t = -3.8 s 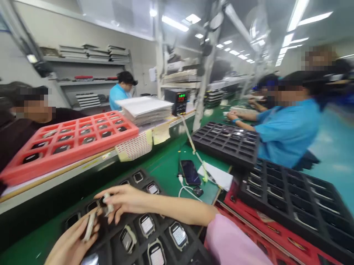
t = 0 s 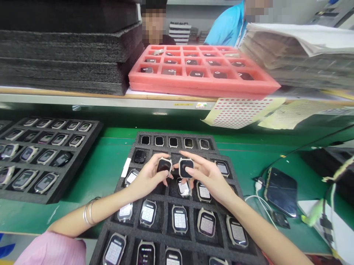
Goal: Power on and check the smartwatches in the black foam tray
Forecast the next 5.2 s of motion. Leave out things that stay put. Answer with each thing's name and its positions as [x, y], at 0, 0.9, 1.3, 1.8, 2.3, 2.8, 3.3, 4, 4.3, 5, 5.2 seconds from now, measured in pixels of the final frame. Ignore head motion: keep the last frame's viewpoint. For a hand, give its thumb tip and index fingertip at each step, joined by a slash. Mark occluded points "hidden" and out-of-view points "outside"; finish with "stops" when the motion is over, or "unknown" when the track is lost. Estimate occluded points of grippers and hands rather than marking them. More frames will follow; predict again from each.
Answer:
silver smartwatch: [164, 167] [162, 174] [161, 174] [161, 174] [161, 171] [160, 173] [165, 166] [164, 169] [161, 173] stops
silver smartwatch: [186, 168] [183, 175] [183, 176] [184, 176] [184, 177] [184, 177] [188, 166] [185, 167] [185, 174] [184, 175] [184, 177]
left hand: [170, 170]/[170, 157] [169, 180]/[173, 168] [168, 178]/[172, 167] [168, 179]/[171, 168] [167, 176]/[170, 164] [168, 177]/[170, 165] [166, 160]/[170, 156] [172, 176]/[171, 159] [168, 178]/[171, 167] [169, 178]/[172, 165] [167, 180]/[173, 169]
right hand: [186, 167]/[180, 151] [184, 183]/[176, 164] [183, 186]/[176, 166] [184, 184]/[176, 165] [184, 186]/[175, 166] [185, 184]/[175, 165] [188, 165]/[181, 153] [187, 168]/[180, 154] [184, 178]/[178, 164] [185, 179]/[175, 160] [185, 179]/[175, 163]

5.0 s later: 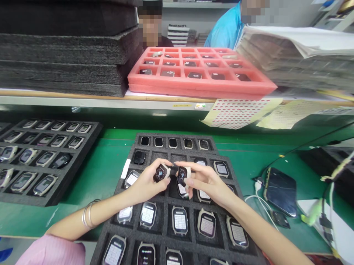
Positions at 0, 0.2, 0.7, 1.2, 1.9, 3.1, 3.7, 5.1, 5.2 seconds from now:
silver smartwatch: [161, 173] [161, 175] [161, 174] [163, 177] [159, 171] [167, 170] [164, 165] [126, 155] [123, 151]
silver smartwatch: [183, 175] [184, 177] [185, 177] [185, 178] [190, 176] [189, 170] [185, 161] [177, 162] [177, 162]
left hand: [168, 179]/[172, 166] [167, 181]/[172, 169] [166, 179]/[172, 168] [170, 183]/[174, 171] [167, 175]/[168, 164] [168, 170]/[172, 159] [170, 166]/[169, 156] [123, 147]/[134, 139] [119, 144]/[131, 136]
right hand: [185, 179]/[175, 160] [185, 179]/[174, 163] [187, 180]/[176, 165] [186, 181]/[175, 166] [191, 180]/[180, 164] [187, 168]/[181, 154] [182, 169]/[179, 153] unknown

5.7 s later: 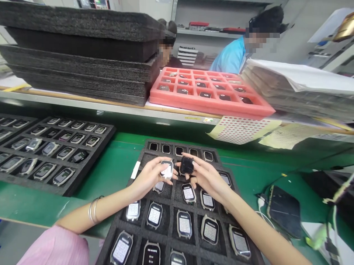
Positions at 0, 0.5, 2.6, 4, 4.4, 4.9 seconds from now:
black smartwatch: [187, 166] [194, 175] [197, 184] [193, 178] [197, 181] [199, 184]
right hand: [190, 163]/[182, 154] [199, 174]/[188, 162] [207, 190]/[191, 171] [195, 181]/[187, 165] [200, 183]/[190, 168] [203, 188]/[190, 171]

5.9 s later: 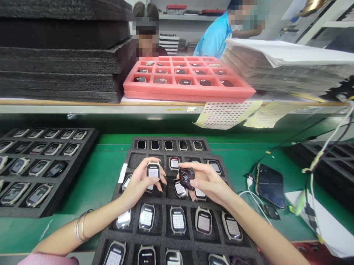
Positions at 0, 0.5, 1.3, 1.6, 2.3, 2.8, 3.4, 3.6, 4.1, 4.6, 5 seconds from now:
right hand: [190, 183]/[179, 165] [189, 179]/[176, 162] [183, 172]/[173, 163] [183, 175]/[174, 161] [184, 182]/[175, 165] [185, 189]/[173, 171] [187, 191]/[173, 172] [186, 190]/[172, 171] [185, 187]/[173, 170] [191, 174]/[178, 160] [185, 169]/[176, 159]

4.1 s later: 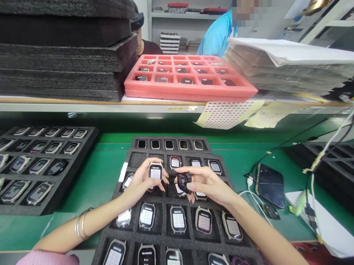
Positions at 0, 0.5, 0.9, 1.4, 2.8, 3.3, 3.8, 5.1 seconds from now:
black smartwatch: [184, 181] [188, 174] [185, 171] [186, 172] [186, 177] [186, 176] [186, 180] [188, 177]
right hand: [186, 187]/[174, 170] [192, 174]/[179, 159] [186, 168]/[176, 159] [185, 169]/[177, 157] [188, 181]/[179, 163] [186, 181]/[179, 164] [185, 186]/[176, 168] [191, 180]/[180, 165]

